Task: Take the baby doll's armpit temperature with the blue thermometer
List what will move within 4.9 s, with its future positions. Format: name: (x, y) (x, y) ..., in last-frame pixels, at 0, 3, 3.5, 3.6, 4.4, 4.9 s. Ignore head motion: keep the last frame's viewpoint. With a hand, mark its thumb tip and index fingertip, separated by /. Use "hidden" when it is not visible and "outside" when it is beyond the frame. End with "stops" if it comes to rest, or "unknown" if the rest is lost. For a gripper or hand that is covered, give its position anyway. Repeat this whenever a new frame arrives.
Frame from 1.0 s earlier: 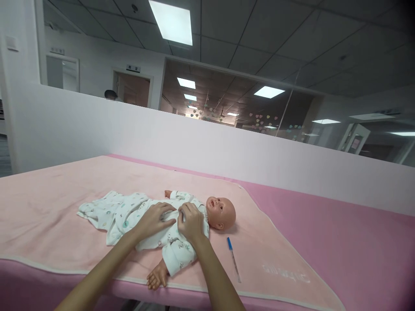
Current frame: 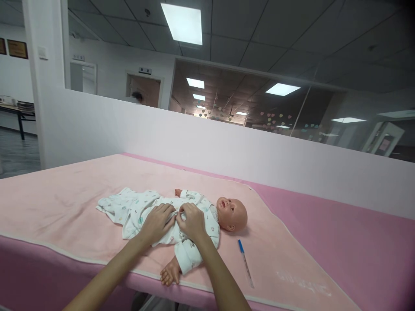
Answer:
glass thermometer with blue tip: (246, 263) (246, 263) (217, 240) (215, 231) (218, 226) (220, 223)
left hand: (175, 216)/(177, 215) (247, 261)/(241, 215) (201, 238)/(205, 220) (197, 227)/(201, 218) (187, 218)/(189, 213) unknown
right hand: (181, 213)/(181, 214) (239, 266)/(243, 265) (228, 246)/(224, 243) (220, 235)/(217, 234) (216, 170)/(212, 190) (186, 205)/(186, 199)

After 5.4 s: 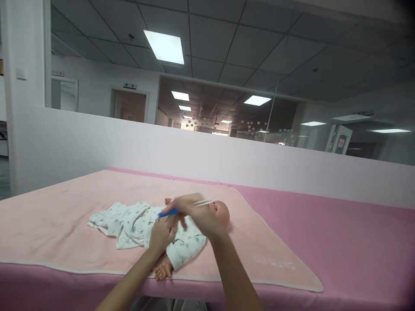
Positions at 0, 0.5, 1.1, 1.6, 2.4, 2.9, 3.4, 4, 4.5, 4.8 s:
glass thermometer with blue tip: (185, 207) (200, 230) (214, 252) (214, 248) stops
left hand: (177, 221)/(176, 216) (175, 223)/(178, 218) (173, 210)/(177, 209) (195, 214)/(195, 214) (189, 215)/(193, 214) (191, 216)/(195, 213) (191, 214)/(194, 210) (175, 201)/(180, 201) (177, 210)/(181, 213) (177, 211)/(180, 212)
right hand: (168, 199)/(169, 213) (197, 205)/(199, 214) (208, 241)/(207, 240) (220, 245)/(209, 226) (195, 219)/(190, 213) (196, 217)/(192, 209) (196, 218)/(192, 213) (180, 217)/(178, 212) (182, 212)/(176, 208) (182, 211)/(177, 212)

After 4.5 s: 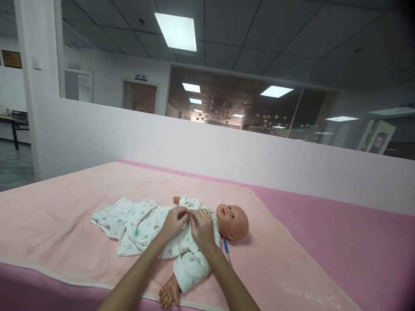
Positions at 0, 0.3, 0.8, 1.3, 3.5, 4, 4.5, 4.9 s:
right hand: (193, 217)/(187, 212) (193, 216)/(188, 216) (191, 219)/(188, 217) (191, 218)/(190, 214) (196, 220)/(193, 221) stops

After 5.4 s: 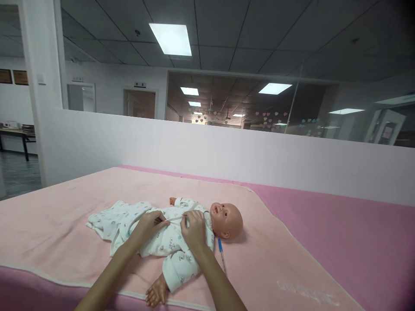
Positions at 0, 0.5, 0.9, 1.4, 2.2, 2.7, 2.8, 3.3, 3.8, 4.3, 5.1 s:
glass thermometer with blue tip: (222, 258) (222, 258) (222, 258) (222, 258) (222, 258) (210, 217) (199, 212) hidden hidden hidden hidden
left hand: (169, 221)/(164, 225) (164, 218)/(164, 225) (167, 224)/(167, 231) (164, 225)/(167, 227) (195, 218)/(197, 218) (185, 204)/(189, 206) (185, 204)/(190, 207) (185, 197)/(191, 189) (185, 206)/(183, 207) (184, 205)/(183, 202) (187, 208)/(185, 205)
right hand: (187, 219)/(182, 219) (187, 219)/(183, 218) (187, 219)/(183, 219) (187, 219)/(183, 218) (229, 276)/(229, 278) (219, 218)/(216, 221) (205, 211)/(202, 217) (200, 210)/(196, 212) (199, 210)/(195, 201) (199, 211)/(195, 210) (223, 207)/(216, 209)

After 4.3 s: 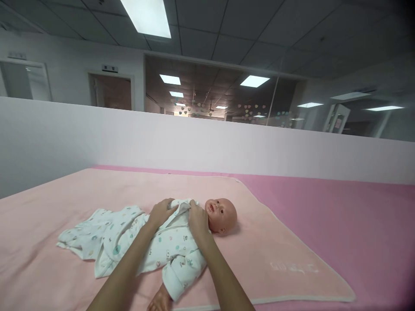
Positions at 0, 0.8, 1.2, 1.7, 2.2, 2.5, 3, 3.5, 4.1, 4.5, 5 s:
right hand: (195, 209)/(191, 208) (219, 203)/(213, 205) (224, 194)/(220, 201) (224, 197)/(218, 199) stops

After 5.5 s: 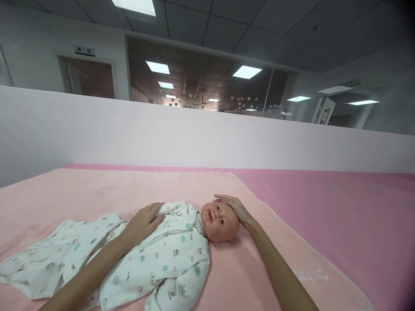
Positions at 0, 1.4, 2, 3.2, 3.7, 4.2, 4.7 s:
glass thermometer with blue tip: hidden hidden hidden (172, 216) (170, 218) (174, 223) (186, 231)
left hand: (165, 215)/(168, 206) (156, 212)/(154, 217) (155, 213)/(155, 216) (150, 222)/(153, 217) (150, 221)/(152, 226) (152, 228)/(148, 239) (164, 230)/(154, 236)

